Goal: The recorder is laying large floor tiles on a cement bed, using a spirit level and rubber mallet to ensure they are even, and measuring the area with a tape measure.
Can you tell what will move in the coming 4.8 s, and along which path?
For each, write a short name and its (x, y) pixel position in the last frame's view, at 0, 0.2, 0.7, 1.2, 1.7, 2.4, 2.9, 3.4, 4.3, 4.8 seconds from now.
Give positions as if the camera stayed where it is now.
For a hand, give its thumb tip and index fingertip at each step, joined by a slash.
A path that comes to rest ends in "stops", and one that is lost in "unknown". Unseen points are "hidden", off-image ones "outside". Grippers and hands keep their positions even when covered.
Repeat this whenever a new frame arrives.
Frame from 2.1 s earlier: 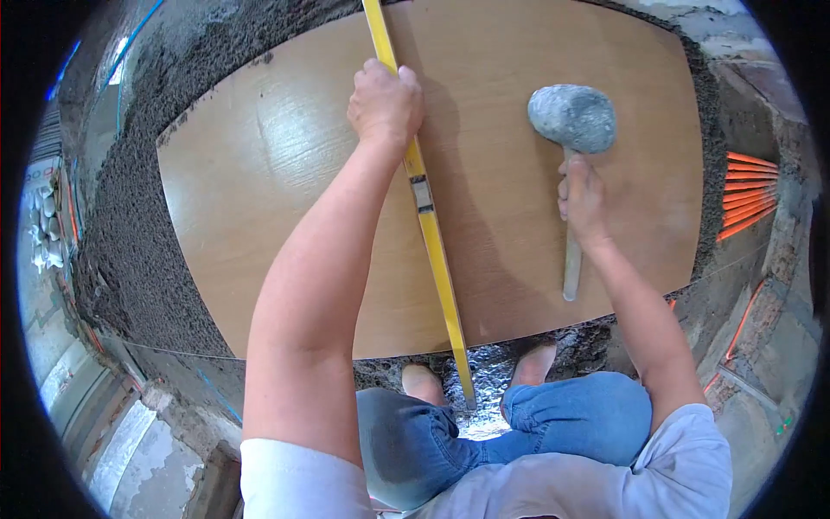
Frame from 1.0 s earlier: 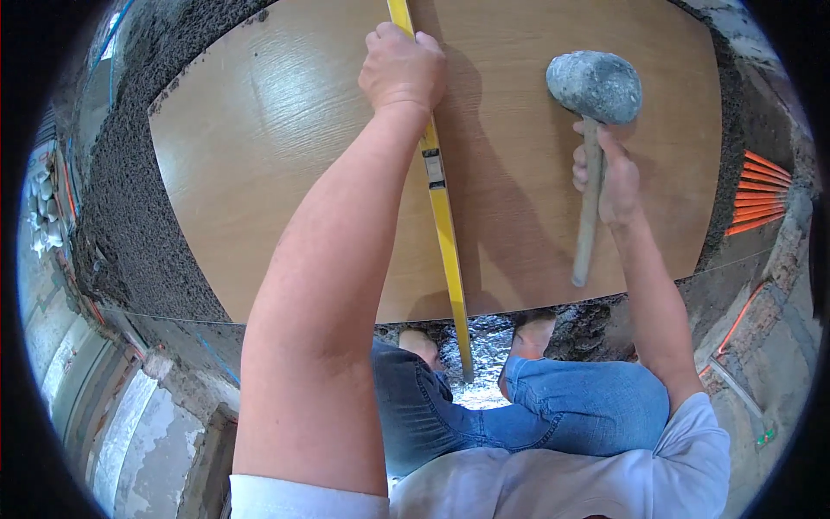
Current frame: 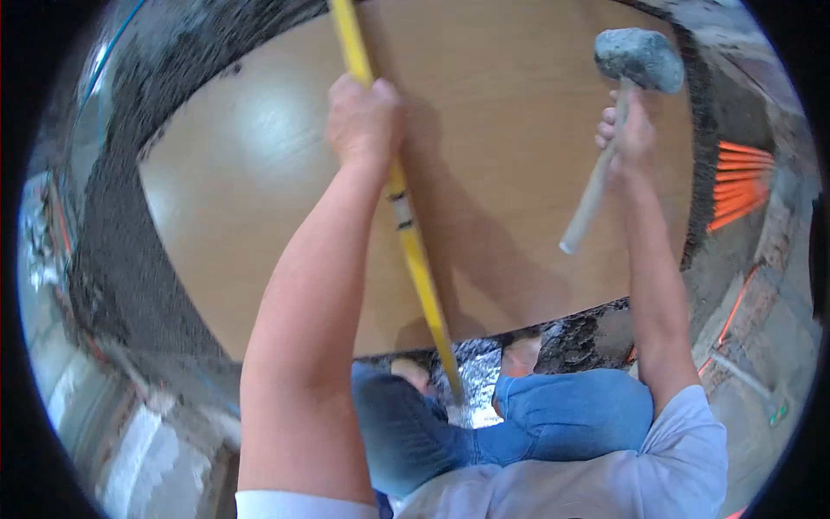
yellow spirit level: (401, 211) (385, 222) (389, 218) (392, 215) (394, 215) (396, 215) (393, 215) (394, 211) (388, 211) (392, 200)
rubber mallet with wooden handle: (625, 101) (614, 107) (643, 101) (631, 139) (561, 118) (593, 91) (624, 136) (650, 162) (561, 144) (475, 184)
left hand: (377, 86)/(358, 94) (356, 101)/(338, 112) (358, 97)/(339, 108) (367, 88)/(348, 99) (369, 91)/(348, 97) (371, 89)/(350, 96) (369, 91)/(347, 97) (370, 84)/(349, 94) (356, 82)/(344, 93) (279, 231)/(247, 207)
right hand: (634, 93)/(610, 97) (621, 92)/(601, 103) (653, 87)/(632, 92) (641, 134)/(617, 140) (572, 112)/(546, 124) (600, 81)/(574, 92) (635, 127)/(617, 133) (660, 158)/(639, 157) (568, 138)/(552, 147) (479, 179)/(471, 192)

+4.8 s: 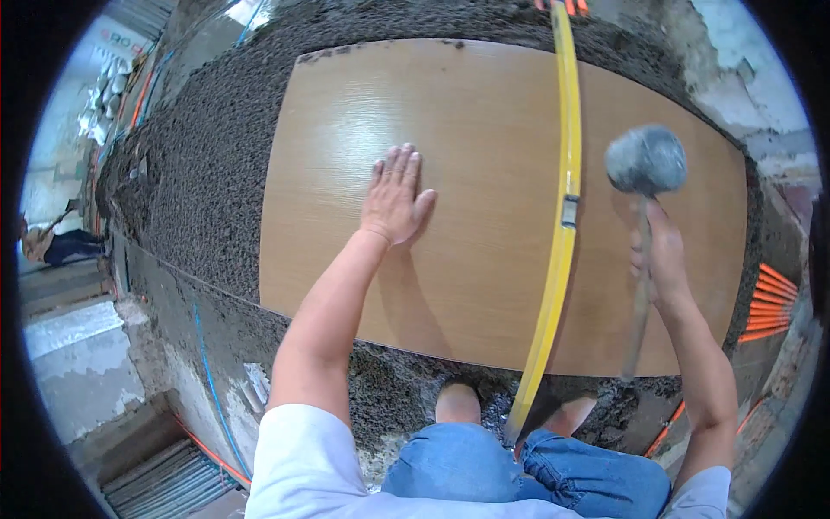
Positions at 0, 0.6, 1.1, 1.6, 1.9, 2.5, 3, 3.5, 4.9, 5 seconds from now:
yellow spirit level: (569, 211) (569, 211) (569, 211) (569, 211) (569, 211) (547, 190) (434, 87) (585, 198) (596, 179) (600, 181)
rubber mallet with wooden handle: (646, 208) (437, 99) (631, 206) (651, 303) (651, 305) (657, 307) (659, 306) (657, 304) (663, 314) (665, 313)
left hand: (431, 190)/(412, 152) (442, 190)/(421, 150) (438, 192)/(412, 157) (421, 224)/(403, 189) (412, 217)/(395, 185) (534, 201)/(528, 192) (377, 118)/(374, 79) (545, 193)/(556, 176) (516, 179)/(518, 152) (552, 189)/(551, 162)
right hand: (655, 200)/(636, 217) (426, 74)/(429, 91) (636, 195)/(619, 211) (661, 291)/(639, 307) (658, 292)/(640, 309) (664, 299)/(644, 311) (664, 298)/(646, 311) (661, 298)/(643, 313) (670, 309)/(651, 321) (670, 307)/(652, 319)

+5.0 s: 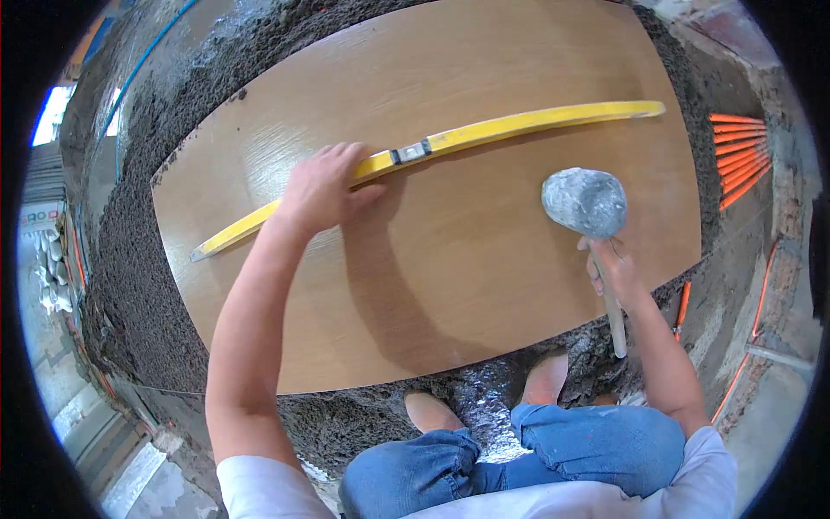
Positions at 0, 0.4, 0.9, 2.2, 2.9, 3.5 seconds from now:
yellow spirit level: (410, 152) (411, 153) (411, 152) (372, 164) (384, 153) (387, 152)
rubber mallet with wooden handle: (595, 240) (597, 236) (598, 236) (585, 217) (588, 207) (597, 207)
left hand: (376, 186)/(364, 158) (388, 179)/(372, 161) (388, 177)/(373, 162) (399, 204)/(361, 160) (407, 185)/(379, 166) (407, 182)/(388, 166)
right hand: (598, 232)/(584, 251) (600, 238)/(586, 248) (601, 239)/(587, 246) (587, 213)/(576, 229) (593, 205)/(583, 216) (599, 205)/(588, 214)

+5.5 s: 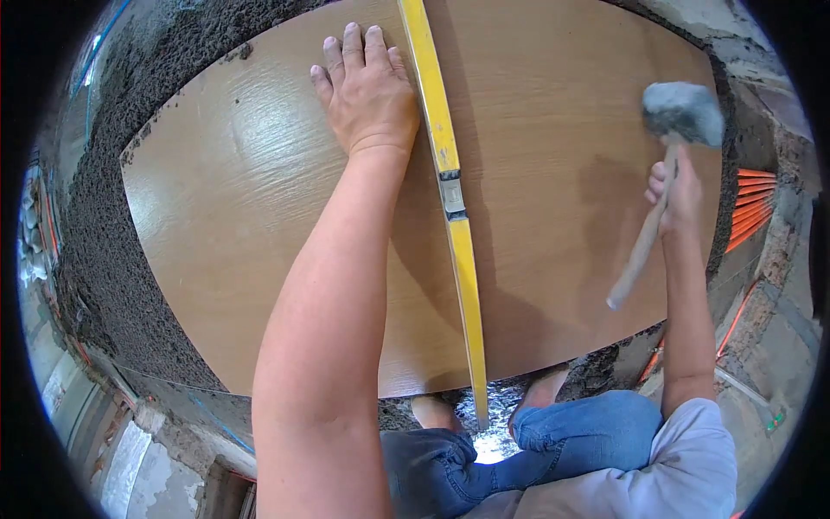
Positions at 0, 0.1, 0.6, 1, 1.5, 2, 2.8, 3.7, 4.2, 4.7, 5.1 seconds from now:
rubber mallet with wooden handle: (672, 149) (675, 148) (672, 153) (673, 153) (677, 155) (685, 163) (711, 211) (703, 110) (717, 149) (719, 134) (719, 134)
right hand: (692, 141)/(668, 135) (686, 144)/(663, 143) (682, 152)/(657, 150) (684, 151)/(658, 150) (682, 152)/(657, 149) (661, 130)/(625, 133) (705, 180)/(681, 166) (694, 79)/(665, 79) (671, 142)/(665, 139) (556, 460)/(549, 453) outside

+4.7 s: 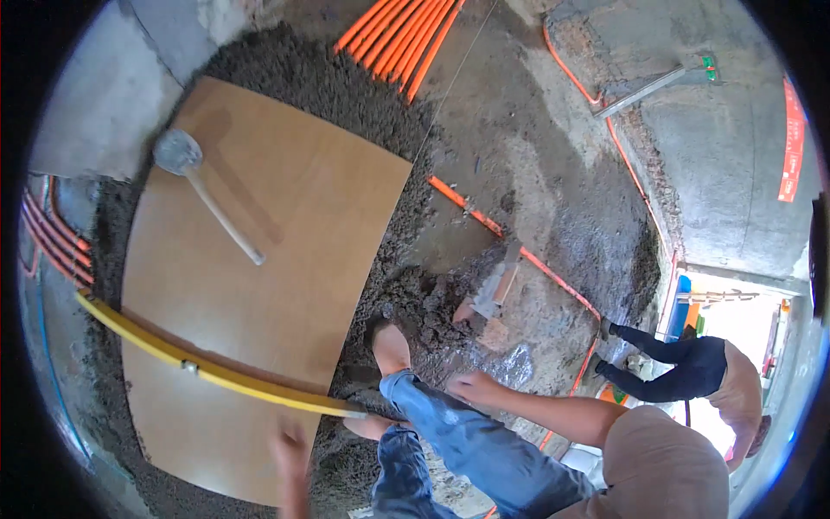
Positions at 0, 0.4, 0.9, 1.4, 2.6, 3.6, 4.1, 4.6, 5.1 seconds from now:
left hand: (299, 418)/(293, 408) outside outside (587, 497)/(571, 483) (619, 460)/(611, 451) (596, 509)/(593, 505) (577, 512)/(577, 508) outside outside
right hand: (454, 385)/(452, 381) (543, 490)/(541, 454) (604, 396)/(596, 379) (576, 473)/(572, 469) outside outside outside outside outside

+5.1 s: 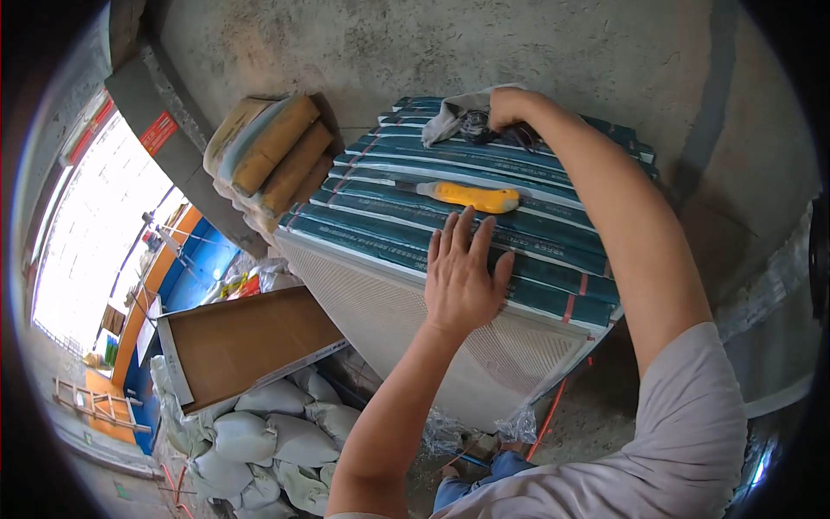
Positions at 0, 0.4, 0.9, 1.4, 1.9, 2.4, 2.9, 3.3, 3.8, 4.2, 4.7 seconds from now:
black tape measure: hidden hidden (603, 239) outside outside outside outside hidden hidden hidden hidden
left hand: (505, 253)/(485, 218) (510, 252)/(493, 216) (515, 291)/(503, 246) outside/(540, 516) outside outside unknown
right hand: (498, 127)/(501, 116) (500, 80)/(509, 83) (648, 205)/(639, 211) (587, 497)/(578, 498) outside outside outside unknown

